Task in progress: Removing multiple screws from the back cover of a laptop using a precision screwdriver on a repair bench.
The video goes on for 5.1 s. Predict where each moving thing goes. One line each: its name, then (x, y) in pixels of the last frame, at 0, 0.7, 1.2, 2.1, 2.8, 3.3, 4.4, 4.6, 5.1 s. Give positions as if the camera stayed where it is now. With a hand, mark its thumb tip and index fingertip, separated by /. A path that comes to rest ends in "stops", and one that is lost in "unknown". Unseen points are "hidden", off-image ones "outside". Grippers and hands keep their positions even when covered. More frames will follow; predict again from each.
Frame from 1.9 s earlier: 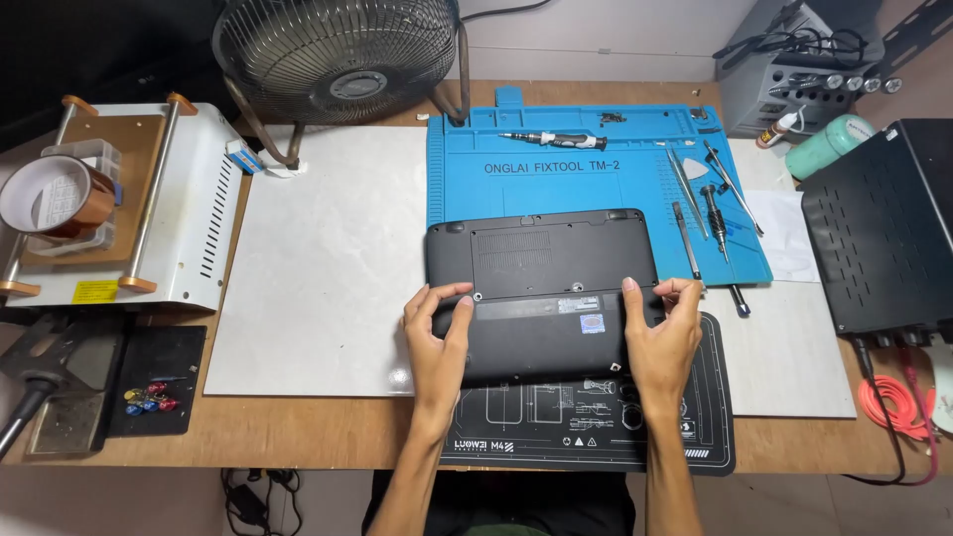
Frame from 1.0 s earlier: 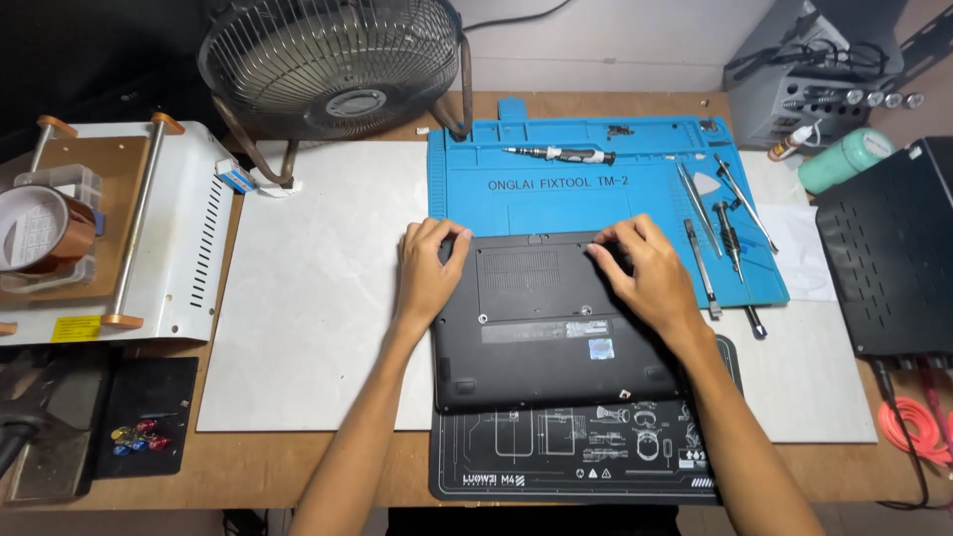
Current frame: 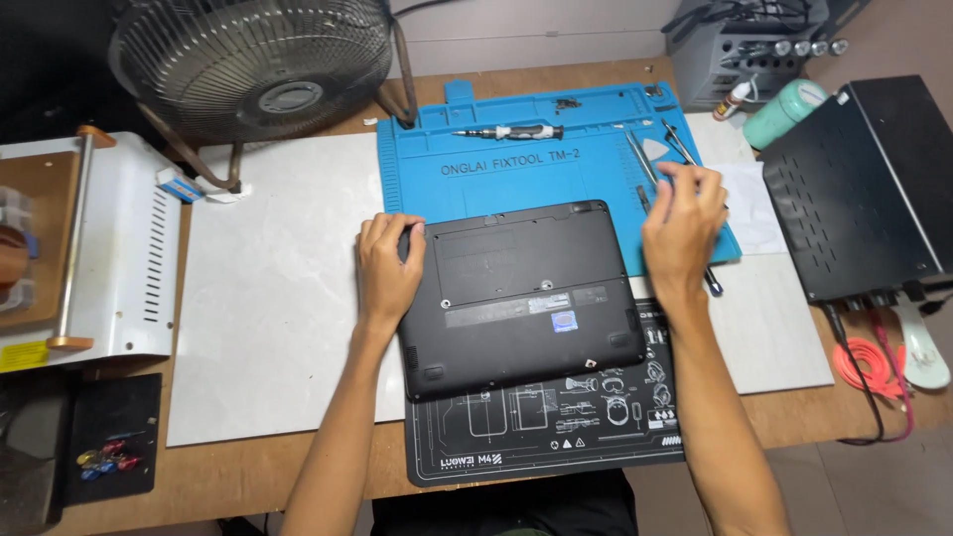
dark precision screwdriver with silver cap: (678, 193) (680, 184) (650, 180) (579, 186) (530, 138) (525, 179) (729, 160) (710, 152) (635, 284)
white and black screwdriver: (515, 132) (515, 132) (515, 132) (515, 132) (502, 139) (487, 176) (713, 157) (706, 161) (706, 161)
left hand: (418, 227)/(423, 228) (416, 231)/(422, 228) (418, 227)/(422, 228) (418, 229)/(422, 231) (416, 230)/(417, 231) (415, 230)/(418, 232) (417, 233)/(423, 229) (415, 232)/(421, 228) (385, 289)/(376, 280)
right hand: (666, 186)/(660, 171) (680, 200)/(687, 175) (654, 190)/(651, 173) (572, 171)/(579, 172) (526, 149)/(523, 134) (525, 191)/(511, 166) (713, 164)/(730, 161) (703, 153)/(703, 164) (611, 280)/(627, 291)

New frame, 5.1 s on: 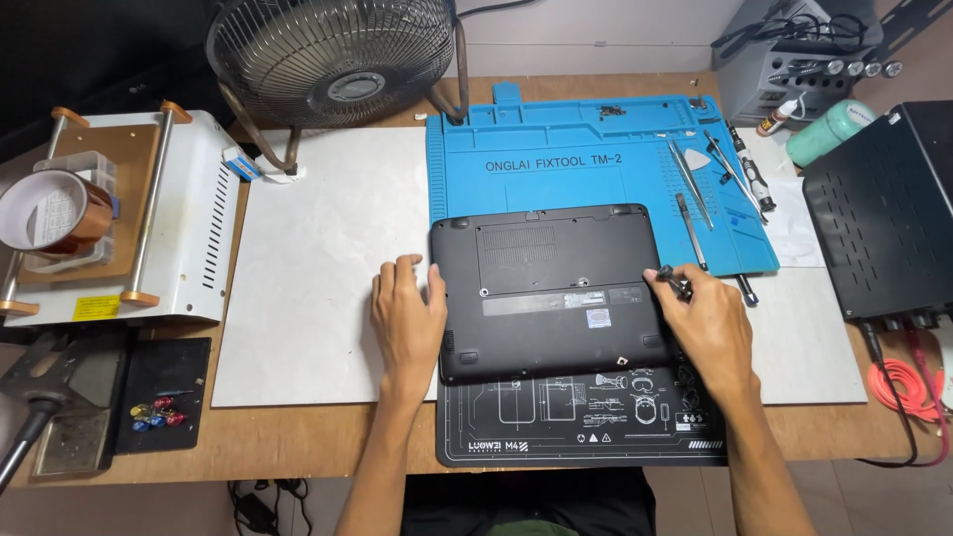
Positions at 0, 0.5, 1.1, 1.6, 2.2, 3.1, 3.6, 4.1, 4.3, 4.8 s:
black laptop: (549, 290) (551, 287) (548, 282) (545, 262) stops
dark precision screwdriver with silver cap: (675, 283) (664, 278) (663, 262) (655, 249) (627, 172) (567, 141) (509, 220) (452, 313) (450, 322) (449, 329)
left hand: (431, 270)/(422, 261) (472, 290)/(443, 284) (477, 281)/(444, 279) (466, 257)/(440, 259) (453, 234)/(431, 243) (443, 157)/(432, 184) (455, 175)/(445, 185) stops
right hand: (651, 277)/(665, 290) (641, 270)/(665, 284) (638, 261)/(667, 274) (631, 247)/(658, 260) (619, 187)/(616, 163) (559, 145)/(572, 121) (501, 236)/(525, 187) (450, 331)/(456, 301) (447, 337)/(451, 315) (451, 343)/(454, 326)

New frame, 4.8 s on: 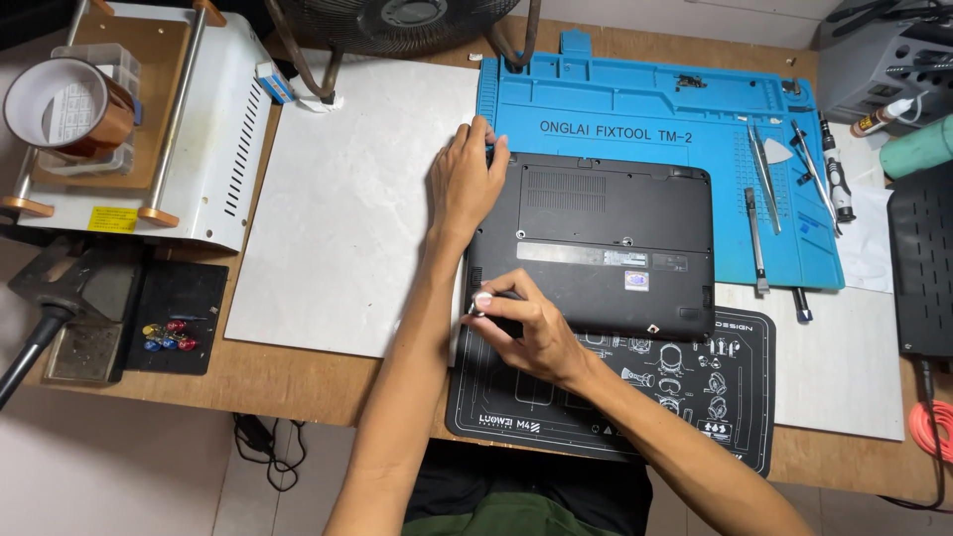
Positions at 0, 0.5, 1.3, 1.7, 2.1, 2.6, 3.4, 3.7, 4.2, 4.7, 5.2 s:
dark precision screwdriver with silver cap: (478, 307) (476, 317) (474, 312) (477, 305) (469, 315) (470, 316) (474, 307) (471, 307) (503, 279) (511, 266) (479, 302)
right hand: (477, 320)/(485, 305) (474, 325)/(479, 313) (474, 323)/(474, 306) (469, 322)/(469, 300) (473, 323)/(469, 310) (470, 329)/(469, 312) (474, 321)/(466, 300) (469, 322)/(460, 303) (490, 301)/(515, 244) (495, 287)/(497, 257) (473, 315)/(466, 298)

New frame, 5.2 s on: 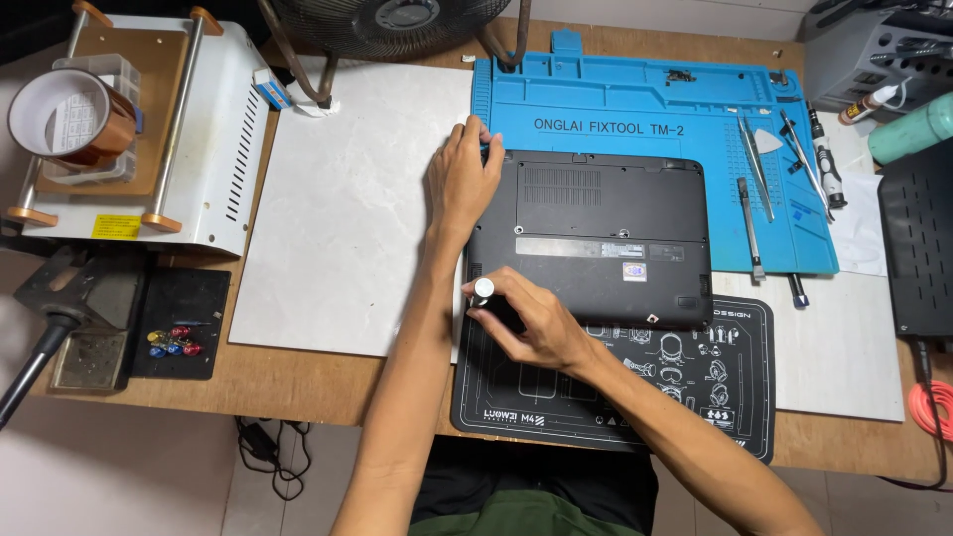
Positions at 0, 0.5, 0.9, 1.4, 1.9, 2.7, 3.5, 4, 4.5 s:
dark precision screwdriver with silver cap: (479, 295) (480, 300) (478, 290) (477, 306) (476, 303) (471, 305) (505, 267) (565, 137) (517, 99)
right hand: (474, 308)/(467, 291) (475, 313)/(472, 298) (479, 309)/(490, 271) (474, 321)/(477, 303) (469, 320)/(471, 300) (471, 320)/(467, 301) (496, 287)/(502, 240) (547, 149)/(550, 134) (540, 101)/(516, 95)

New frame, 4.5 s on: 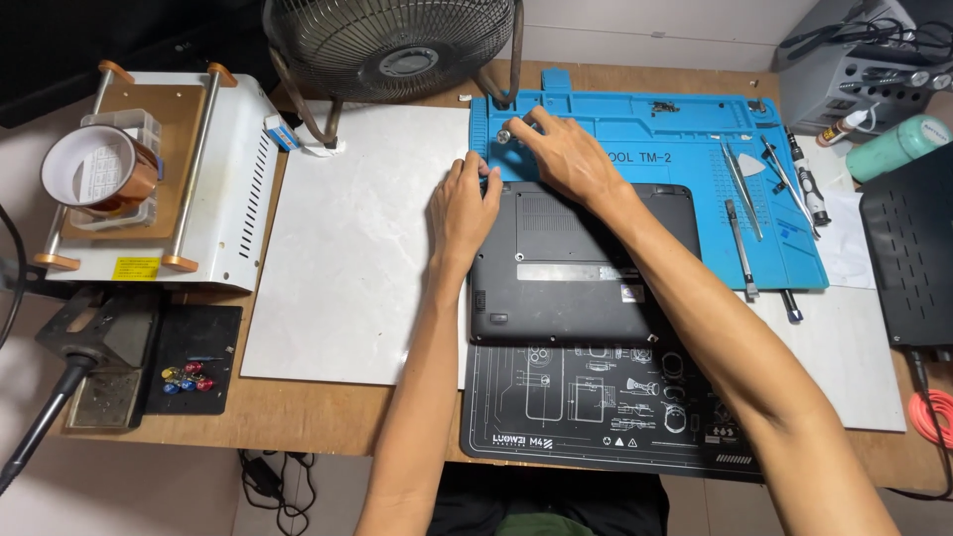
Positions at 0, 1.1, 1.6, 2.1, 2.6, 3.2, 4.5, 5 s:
black laptop: (588, 262) (596, 262) (595, 260) (595, 257) (593, 229) (588, 232) (592, 226) (592, 226)
dark precision screwdriver with silver cap: (512, 134) (720, 184) (713, 199) (706, 195) (724, 179) (729, 179) (571, 291) (572, 283)
left hand: (496, 172)/(484, 175) (499, 169)/(488, 177) (496, 173)/(470, 164) (521, 171)/(481, 166) (505, 165)/(490, 143) (504, 168)/(489, 153) (496, 138)/(484, 155) (496, 138)/(484, 156)
right hand: (534, 135)/(511, 130) (709, 193)/(721, 186) (711, 209)/(716, 218) (706, 207)/(708, 210) (720, 193)/(713, 195) (725, 191)/(720, 191) (554, 300)/(585, 285) (556, 297)/(578, 275)

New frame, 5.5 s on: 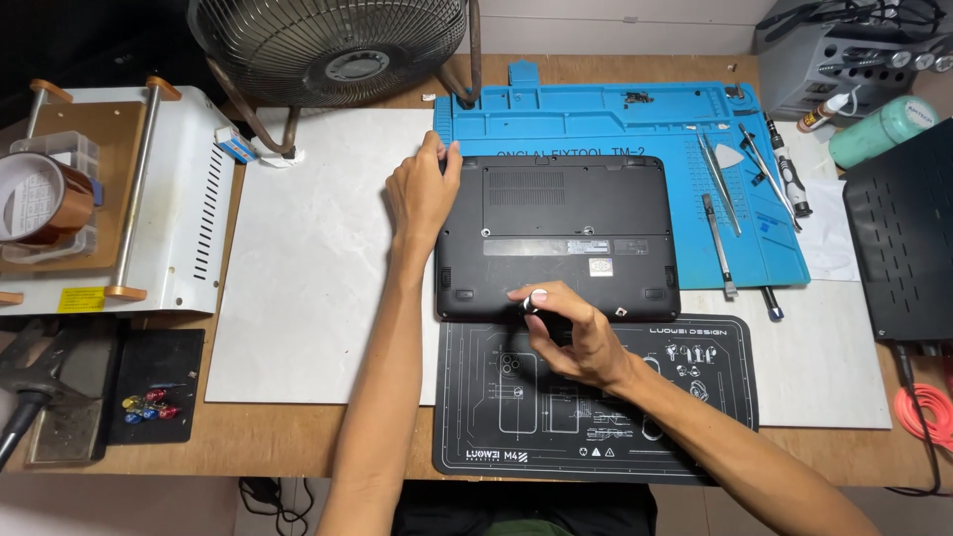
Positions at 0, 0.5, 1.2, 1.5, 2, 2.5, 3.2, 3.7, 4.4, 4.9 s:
dark precision screwdriver with silver cap: (532, 304) (524, 323) (531, 306) (531, 303) (531, 301) (528, 309) (528, 312) (529, 307) (527, 308) (532, 301)
right hand: (523, 318)/(531, 303) (519, 325)/(525, 322) (523, 318)/(530, 305) (523, 314)/(533, 295) (525, 317)/(531, 293) (527, 321)/(534, 303) (523, 321)/(529, 307) (522, 320)/(527, 303) (526, 320)/(531, 299) (525, 319)/(532, 293)

